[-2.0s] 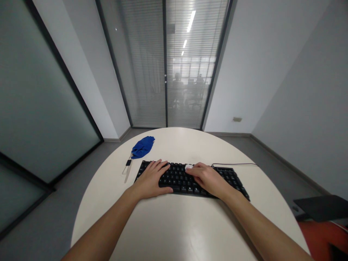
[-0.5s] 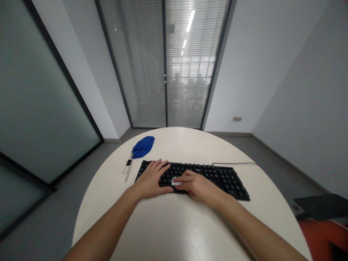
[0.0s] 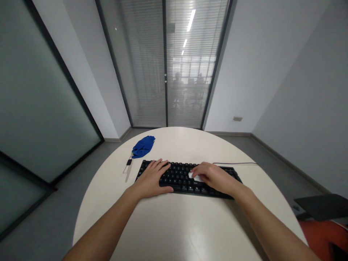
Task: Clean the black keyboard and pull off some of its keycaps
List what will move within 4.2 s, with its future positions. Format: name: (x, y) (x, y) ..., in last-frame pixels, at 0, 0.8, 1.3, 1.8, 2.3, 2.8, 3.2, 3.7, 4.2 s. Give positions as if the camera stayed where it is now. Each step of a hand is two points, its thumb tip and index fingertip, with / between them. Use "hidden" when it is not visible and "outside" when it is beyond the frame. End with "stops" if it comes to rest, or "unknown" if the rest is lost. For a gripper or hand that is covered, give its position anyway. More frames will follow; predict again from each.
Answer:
black keyboard: (190, 179) (186, 177) (183, 175) stops
small white cleaning wipe: (194, 176) (191, 181) (193, 165) (192, 175) (193, 178) (193, 167) (194, 170) (195, 176) (196, 188)
left hand: (173, 191)/(172, 165) (169, 188)/(168, 164) stops
right hand: (203, 175)/(192, 178) (201, 181)/(191, 185) (201, 169)/(191, 167) (202, 178)/(192, 179) (203, 182)/(195, 185) (202, 171)/(192, 170) (203, 174)/(194, 175) (204, 179)/(195, 181) (204, 187)/(195, 191)

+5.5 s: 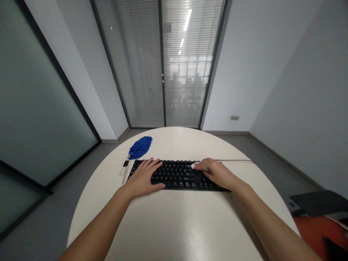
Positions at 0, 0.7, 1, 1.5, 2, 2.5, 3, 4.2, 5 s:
small white cleaning wipe: (194, 166) (198, 162) (197, 162) (193, 163) (189, 162) (185, 163) (183, 162) (180, 180) (191, 167)
right hand: (206, 170)/(192, 169) (207, 166)/(197, 161) (204, 166)/(194, 162) (202, 169)/(191, 164) (191, 169)/(186, 161) (196, 174)/(180, 167) (193, 172)/(181, 162) (196, 187)/(176, 187) (203, 172)/(188, 168)

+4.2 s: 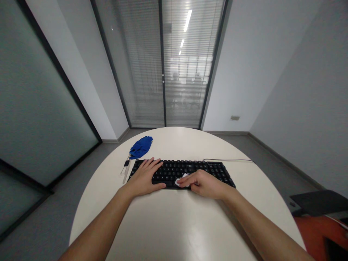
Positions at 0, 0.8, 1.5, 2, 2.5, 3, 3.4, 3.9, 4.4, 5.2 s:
small white cleaning wipe: (181, 180) (191, 166) (193, 174) (194, 178) (197, 167) (202, 173) (205, 169) (202, 163) (204, 164) (205, 167)
right hand: (196, 187)/(177, 187) (203, 171)/(188, 167) (202, 176)/(191, 179) (205, 178)/(193, 181) (205, 170)/(195, 166) (209, 172)/(200, 171) (211, 170)/(205, 168) (208, 163)/(201, 161) (212, 168)/(202, 166) (213, 168)/(203, 167)

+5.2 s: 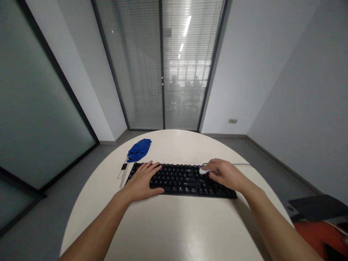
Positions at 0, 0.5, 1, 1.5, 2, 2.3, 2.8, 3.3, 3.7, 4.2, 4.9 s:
small white cleaning wipe: (203, 171) (202, 168) (202, 171) (200, 167) (201, 176) (197, 167) (197, 179) (197, 182) (199, 188) (202, 167) (207, 178)
right hand: (212, 173)/(201, 171) (211, 172)/(201, 169) (210, 173)/(200, 172) (208, 170)/(198, 167) (209, 176)/(199, 177) (205, 168)/(194, 165) (206, 178)/(194, 180) (206, 183)/(194, 184) (207, 187)/(195, 191) (210, 168)/(200, 166) (217, 178)/(205, 179)

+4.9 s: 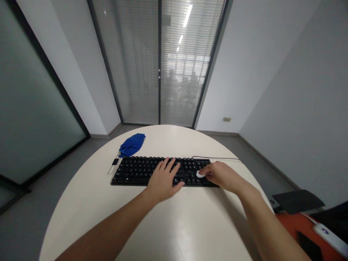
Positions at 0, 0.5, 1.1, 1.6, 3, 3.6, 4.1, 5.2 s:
small white cleaning wipe: (200, 174) (205, 186) (203, 168) (207, 179) (211, 162) (214, 176) (208, 166) (189, 166)
right hand: (210, 174)/(198, 175) (212, 185)/(203, 185) (211, 171)/(201, 169) (215, 182)/(207, 180) (217, 167)/(209, 165) (222, 178)/(215, 178) (214, 170)/(208, 167) (199, 168)/(188, 167)

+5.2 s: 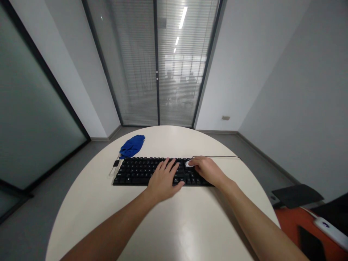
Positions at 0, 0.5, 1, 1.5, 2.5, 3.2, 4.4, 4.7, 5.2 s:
small white cleaning wipe: (189, 165) (188, 167) (189, 166) (189, 160) (188, 175) (194, 184) (195, 184) (196, 185) (191, 165)
right hand: (198, 166)/(188, 166) (191, 169)/(188, 169) (196, 167)/(189, 165) (196, 163)/(187, 160) (195, 175)/(185, 177) (202, 184)/(192, 186) (204, 183)/(195, 184) (203, 184)/(195, 186) (197, 166)/(189, 166)

